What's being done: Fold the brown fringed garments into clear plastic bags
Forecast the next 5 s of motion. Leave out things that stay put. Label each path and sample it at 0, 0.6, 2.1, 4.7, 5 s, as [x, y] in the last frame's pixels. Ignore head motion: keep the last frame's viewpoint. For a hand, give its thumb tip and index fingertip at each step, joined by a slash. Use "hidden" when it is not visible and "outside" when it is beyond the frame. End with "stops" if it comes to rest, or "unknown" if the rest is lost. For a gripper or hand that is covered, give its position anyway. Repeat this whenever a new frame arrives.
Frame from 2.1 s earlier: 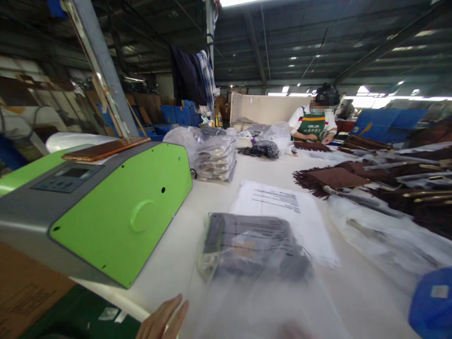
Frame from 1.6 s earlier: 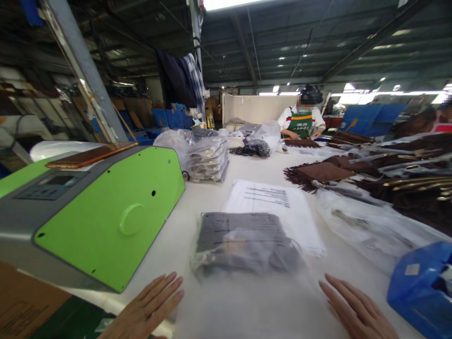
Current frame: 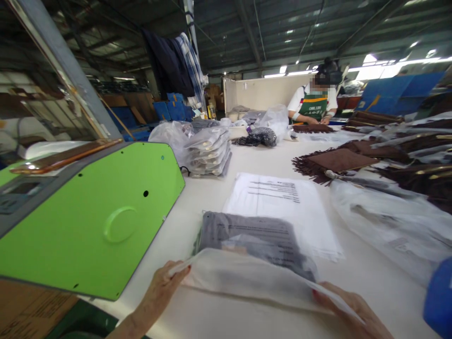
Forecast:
clear plastic bag with folded brown garment: [249, 259] [247, 255] [242, 255] [245, 247] [244, 252]
strip of clear tape: hidden hidden hidden [413, 321] [314, 258]
left hand: [190, 270]/[187, 282] [195, 246]/[194, 256] [251, 264]/[258, 244] [252, 262]/[258, 245] [254, 266]/[259, 244]

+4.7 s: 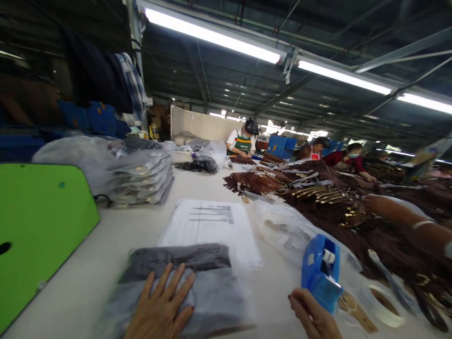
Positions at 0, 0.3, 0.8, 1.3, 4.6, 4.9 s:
clear plastic bag with folded brown garment: [180, 287] [175, 294] [173, 297] [179, 283] [183, 295] [176, 293]
strip of clear tape: [291, 298] [238, 273] [207, 268] [213, 271] hidden hidden
left hand: [185, 303]/[193, 278] [187, 308]/[194, 277] [187, 310]/[193, 276] [190, 306]/[192, 278] [126, 299]/[137, 275] [119, 304]/[134, 276]
right hand: [283, 299]/[284, 305] [237, 277]/[241, 288] [211, 271]/[214, 279] [213, 266]/[216, 256] unknown

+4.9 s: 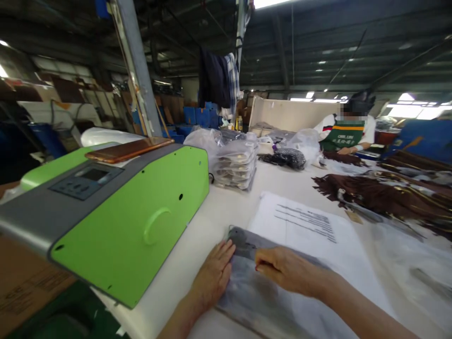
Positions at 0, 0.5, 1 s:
strip of clear tape: [255, 261] [232, 253] [241, 254]
right hand: [260, 267]/[261, 277] [240, 257]/[240, 264] [241, 250]/[240, 252]

